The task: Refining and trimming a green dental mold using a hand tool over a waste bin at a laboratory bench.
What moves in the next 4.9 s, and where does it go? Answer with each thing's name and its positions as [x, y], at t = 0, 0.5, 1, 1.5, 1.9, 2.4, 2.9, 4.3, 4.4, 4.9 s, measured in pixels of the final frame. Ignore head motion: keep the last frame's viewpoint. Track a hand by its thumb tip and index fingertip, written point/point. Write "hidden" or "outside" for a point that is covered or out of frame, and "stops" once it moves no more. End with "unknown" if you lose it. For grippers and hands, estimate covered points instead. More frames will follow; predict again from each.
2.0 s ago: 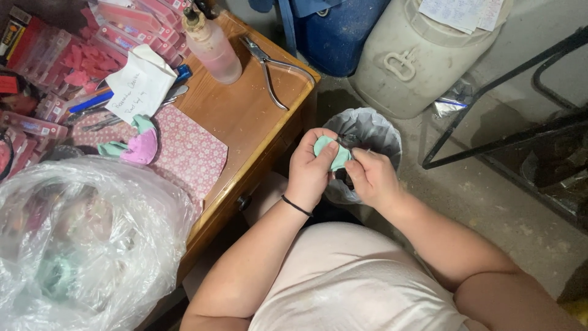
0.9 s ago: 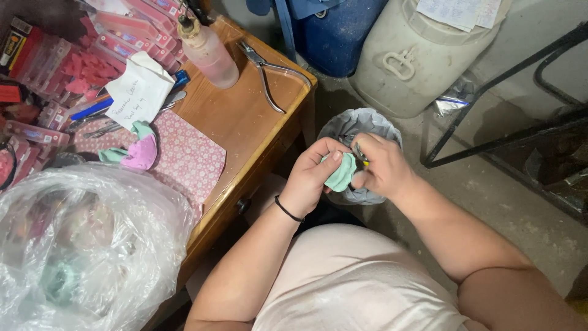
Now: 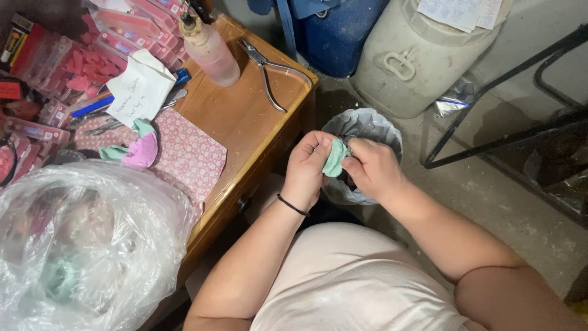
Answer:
rounded green dental mold: [335, 157] [337, 161] [332, 152] [338, 156] [334, 152] [332, 151] [337, 161] [329, 149] [331, 151] [324, 146]
yellow utility knife: [349, 152] [357, 160] [357, 157] [357, 154] [357, 154] [356, 155] [356, 155] [352, 150] [353, 153] [385, 154]
left hand: [327, 138]/[338, 141] [329, 147]/[343, 140] [317, 143]/[333, 134] [331, 147]/[341, 134] [329, 142]/[336, 133] [327, 140]/[333, 132] [334, 151]/[338, 141] [319, 139]/[324, 128] [321, 141]/[328, 131] [315, 140]/[316, 129]
right hand: [341, 160]/[357, 162] [328, 190]/[356, 155] [331, 164]/[349, 167] [339, 187]/[359, 152] [337, 166]/[356, 156] [334, 160]/[359, 155] [334, 188]/[363, 159] [333, 159]/[356, 155] [331, 167]/[354, 153] [335, 153]/[350, 164]

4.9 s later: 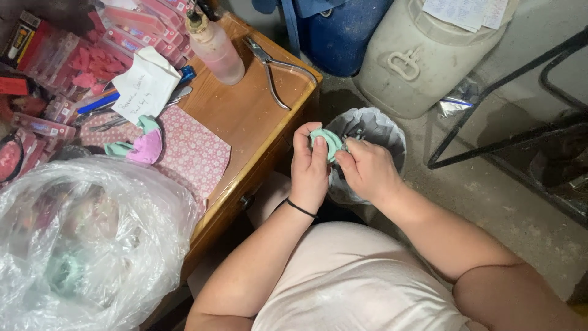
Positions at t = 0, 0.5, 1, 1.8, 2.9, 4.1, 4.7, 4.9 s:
rounded green dental mold: [327, 144] [336, 155] [344, 161] stops
yellow utility knife: [389, 153] [417, 155] [402, 157] [377, 165] [367, 161] [364, 160] [366, 155] [362, 160]
left hand: [318, 138]/[319, 128] [340, 154]/[338, 139] [342, 157]/[349, 145] [333, 154]/[339, 140] [339, 159]/[341, 148] [334, 156]/[336, 142] [335, 155]/[338, 143] [337, 157]/[341, 145]
right hand: [338, 151]/[352, 162] [376, 149]/[382, 144] [365, 158]/[367, 145] [358, 164]/[378, 168] [359, 159]/[376, 172] [357, 156]/[379, 170] [360, 154]/[382, 169] [355, 159]/[379, 171]

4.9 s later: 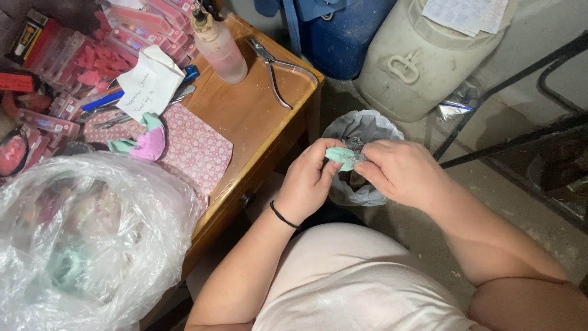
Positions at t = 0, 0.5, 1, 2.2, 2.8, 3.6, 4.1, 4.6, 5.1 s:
rounded green dental mold: [342, 157] [344, 155] hidden [84, 243] stops
yellow utility knife: [363, 159] [385, 155] [398, 153] [241, 121] [137, 134] stops
horseshoe-shaped green dental mold: [137, 134] [137, 134] [137, 134] [144, 129] [121, 160] [117, 166] [132, 159] [133, 163] [129, 165]
pink dental impression tray: [150, 144] [150, 144] [150, 144] [155, 143] [135, 153] [142, 161] [152, 163] [150, 164] [146, 164]
left hand: [338, 156]/[342, 145] [340, 163]/[340, 150] [309, 192]/[304, 200] [165, 164]/[114, 124] [156, 174]/[82, 123] [166, 173]/[108, 134] [175, 170]/[98, 131] [172, 173]/[110, 141] [169, 174]/[109, 143]
right hand: [356, 159]/[379, 171] [368, 157]/[375, 155] [392, 158]/[399, 135] [208, 127]/[198, 115] [161, 153]/[137, 140] [147, 173]/[125, 156] [154, 177]/[141, 156] [152, 176]/[144, 158] [141, 177]/[137, 159]

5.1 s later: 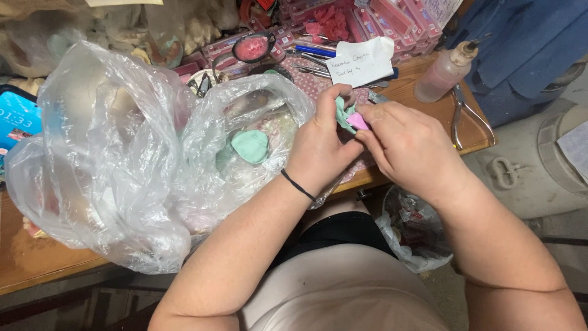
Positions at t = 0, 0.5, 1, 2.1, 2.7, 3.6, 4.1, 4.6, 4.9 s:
horseshoe-shaped green dental mold: [345, 114] [350, 120] [350, 116] [349, 108] [388, 146] [503, 218] [514, 219] [511, 231] [498, 226]
pink dental impression tray: [357, 121] [365, 112] [404, 100] [375, 114] [354, 103] stops
left hand: [361, 139]/[346, 90] [363, 142]/[348, 90] [359, 142]/[349, 81] [354, 130]/[339, 70] [388, 170]/[411, 99] [508, 238]/[545, 197] [513, 242]/[547, 195] [505, 254]/[546, 215] [496, 247]/[538, 208]
right hand: [359, 130]/[360, 115] [371, 111]/[364, 105] [423, 95]/[409, 86] [382, 103]/[379, 94] [412, 126]/[411, 146] [499, 221]/[489, 230] [512, 216]/[482, 213] [500, 231]/[490, 245] [497, 229]/[474, 235]

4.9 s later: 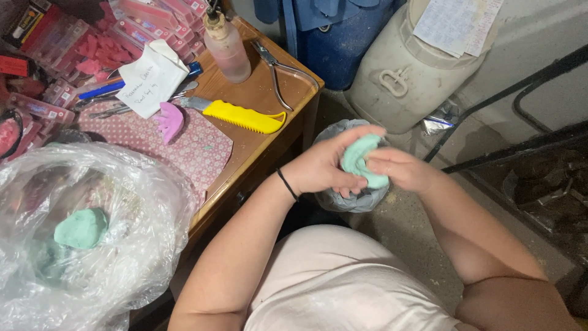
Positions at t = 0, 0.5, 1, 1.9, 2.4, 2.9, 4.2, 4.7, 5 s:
horseshoe-shaped green dental mold: [361, 162] [360, 167] [353, 141] [334, 148] [321, 154] [321, 147] [352, 136] [349, 141] [347, 143]
metal cutting pliers: [282, 72] [282, 72] [282, 72] [282, 72] [296, 61] [373, 87] [376, 159] stops
left hand: [364, 184]/[381, 128] [366, 190]/[382, 129] [360, 170]/[345, 104] [341, 161]/[335, 152] [326, 154]/[322, 144] [325, 138]/[323, 133] [359, 134]/[353, 129] [356, 142]/[351, 133] [354, 143]/[349, 136]
right hand: [363, 164]/[350, 180] [367, 148]/[377, 169] [393, 119]/[366, 135] [335, 99]/[329, 74] [304, 94]/[309, 72] [372, 117]/[373, 111] [378, 186]/[366, 165] [378, 182]/[365, 166] [383, 187]/[362, 168]

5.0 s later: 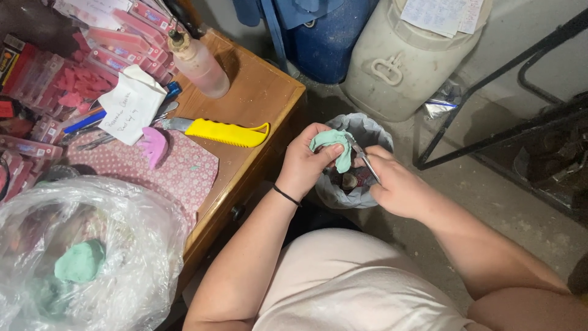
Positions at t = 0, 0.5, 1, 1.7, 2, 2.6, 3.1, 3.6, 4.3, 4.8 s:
horseshoe-shaped green dental mold: [334, 145] [330, 142] [329, 146] [327, 151] [332, 156] [330, 161] [331, 170] [332, 171] [328, 137] [344, 153]
metal cutting pliers: [364, 158] [362, 160] [362, 161] [357, 162] [358, 163] [356, 161] [356, 153] [356, 155] [371, 155] [379, 129]
left hand: [342, 145]/[336, 137] [338, 140]/[334, 132] [337, 146]/[337, 136] [331, 148]/[333, 146] [335, 153]/[337, 152] [334, 156]/[333, 153] [339, 175]/[341, 166] [341, 174]/[342, 167] [333, 138]/[325, 115] [356, 160]/[350, 140]
right hand: [378, 186]/[355, 168] [369, 186]/[351, 169] [371, 181]/[357, 178] [367, 184]/[353, 180] [367, 184]/[354, 182] [368, 177]/[356, 178] [378, 173]/[357, 154] [375, 170]/[363, 161] [368, 184]/[355, 162] [363, 150]/[368, 146]

